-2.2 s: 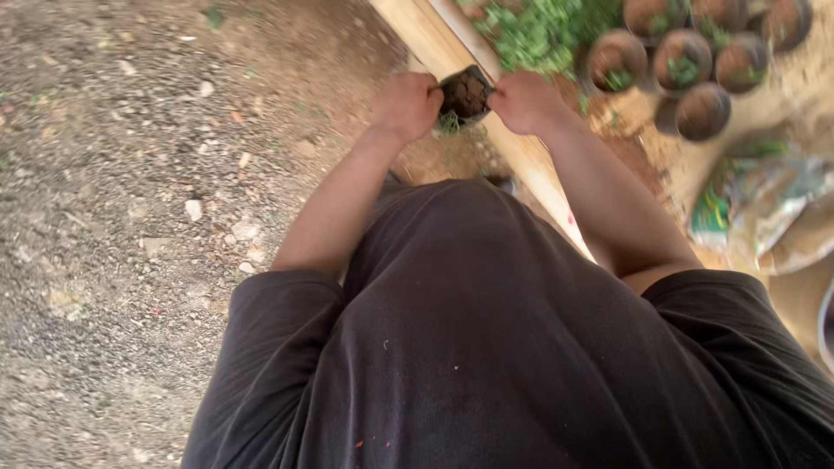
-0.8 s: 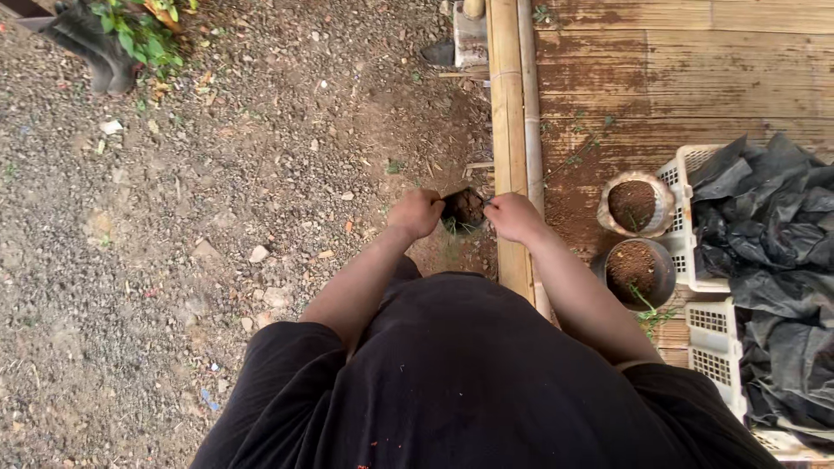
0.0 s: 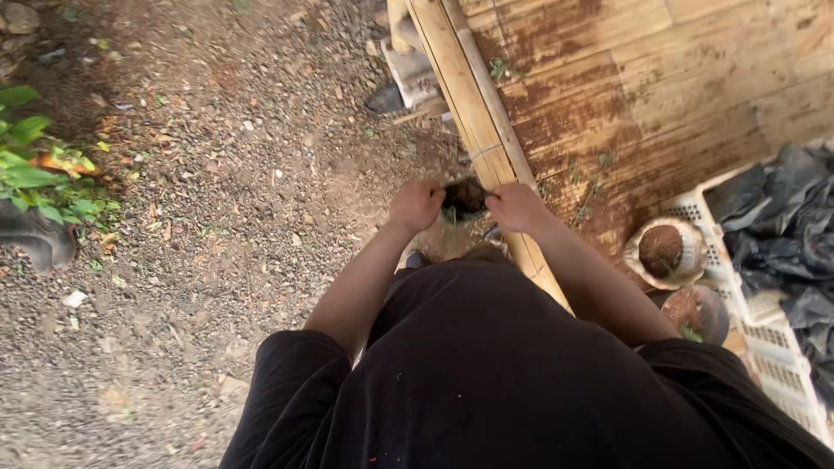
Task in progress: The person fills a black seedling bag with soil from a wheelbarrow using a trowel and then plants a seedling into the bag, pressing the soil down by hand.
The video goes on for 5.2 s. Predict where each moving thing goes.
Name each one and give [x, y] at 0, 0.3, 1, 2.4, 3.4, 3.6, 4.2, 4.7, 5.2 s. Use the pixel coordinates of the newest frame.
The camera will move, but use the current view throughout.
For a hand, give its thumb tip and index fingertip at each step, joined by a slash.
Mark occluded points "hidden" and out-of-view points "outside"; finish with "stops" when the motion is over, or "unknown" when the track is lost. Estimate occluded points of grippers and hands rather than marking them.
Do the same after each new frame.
black seedling bag with soil and a seedling: [464, 199] [472, 164] [506, 48] outside stops
left hand: [443, 192]/[441, 193] [451, 156]/[448, 161] [489, 34]/[483, 41] outside outside [515, 35]/[517, 35] [552, 167]/[567, 159] [575, 172]/[579, 167] [589, 130]/[588, 124]
right hand: [490, 199]/[501, 207] [498, 166]/[505, 177] [531, 47]/[531, 62] outside [560, 150]/[574, 158] [531, 225]/[540, 235] [439, 346]/[436, 352] [487, 345]/[484, 352] [569, 328]/[569, 340]

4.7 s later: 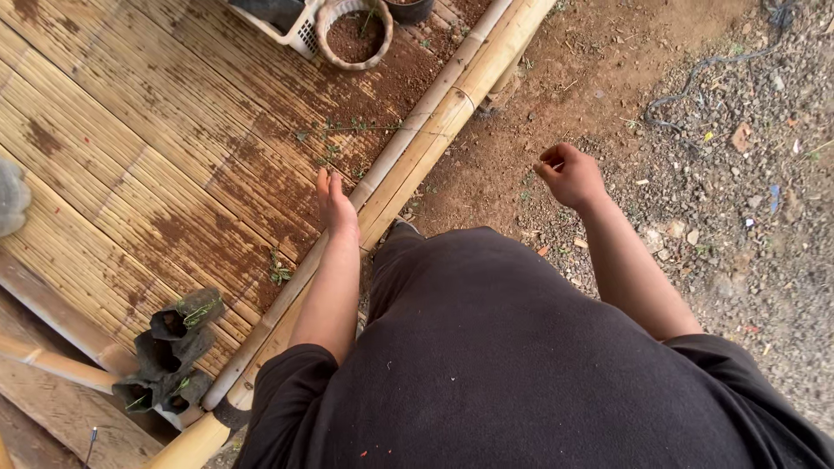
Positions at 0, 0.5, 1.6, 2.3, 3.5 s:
left hand: [333, 175]/[322, 169] [287, 181]/[279, 180] [334, 107]/[325, 113] [347, 121]/[350, 121] outside
right hand: [536, 166]/[542, 163] [480, 100]/[489, 92] outside outside outside

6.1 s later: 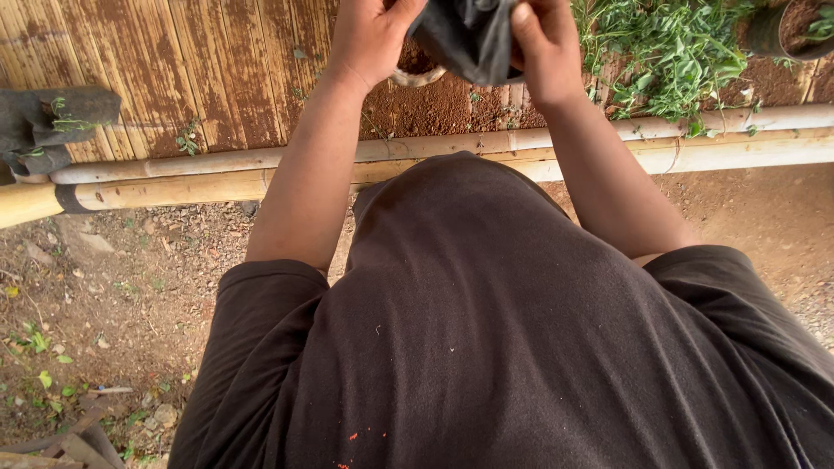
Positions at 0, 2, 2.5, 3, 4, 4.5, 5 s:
black plastic seedling bag: [467, 36] hidden [605, 304] [702, 383] outside outside outside
right hand: [515, 9]/[514, 8] [523, 285]/[532, 290] [630, 341]/[632, 345] [696, 398]/[695, 391] unknown

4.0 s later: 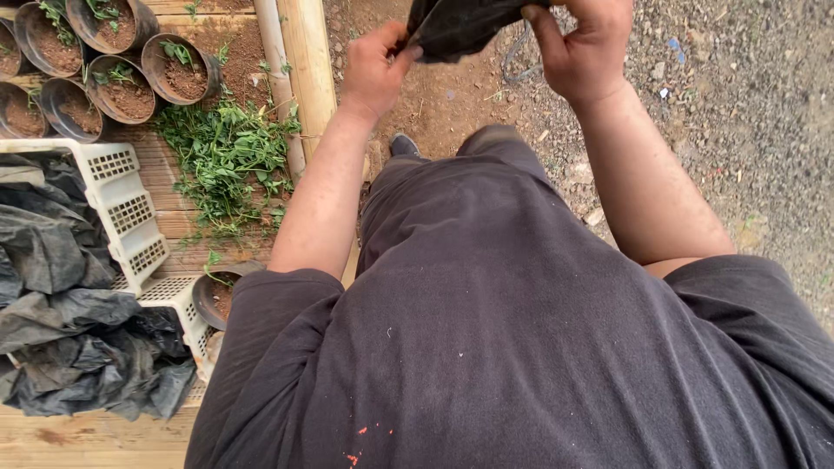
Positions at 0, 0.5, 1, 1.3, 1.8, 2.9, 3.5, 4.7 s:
black plastic seedling bag: [463, 23] outside outside outside outside outside outside outside
left hand: [418, 47]/[416, 36] outside outside outside outside outside outside outside

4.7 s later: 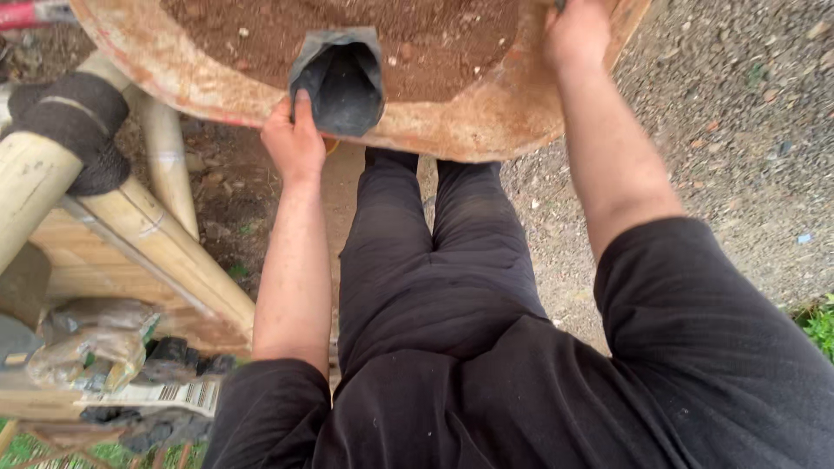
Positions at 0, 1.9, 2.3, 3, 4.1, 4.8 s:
black plastic seedling bag: [339, 82] [433, 69] [425, 60] [420, 42] [432, 53] [430, 49]
trowel with yellow and black handle: [560, 5] [489, 69] [622, 27] hidden [480, 75] [624, 48]
left hand: [301, 90]/[305, 89] [402, 45]/[393, 56] [408, 63]/[388, 67] [398, 75]/[388, 79] [431, 55]/[426, 61] [394, 32]/[384, 44]
right hand: [554, 22]/[567, 10] [514, 95]/[528, 81] [625, 52]/[641, 33] unknown

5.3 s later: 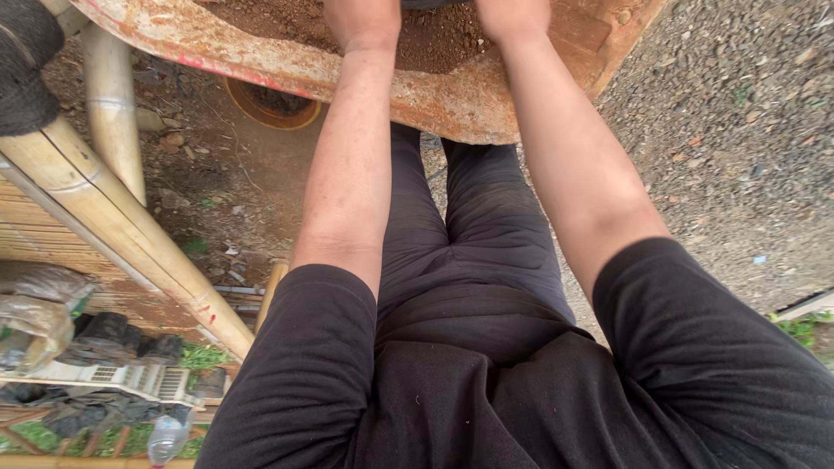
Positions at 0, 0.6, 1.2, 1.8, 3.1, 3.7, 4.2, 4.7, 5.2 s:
black plastic seedling bag: [409, 37] [381, 85] [305, 296] [316, 362] [232, 357] [158, 324] [156, 316] [136, 317] [136, 317]

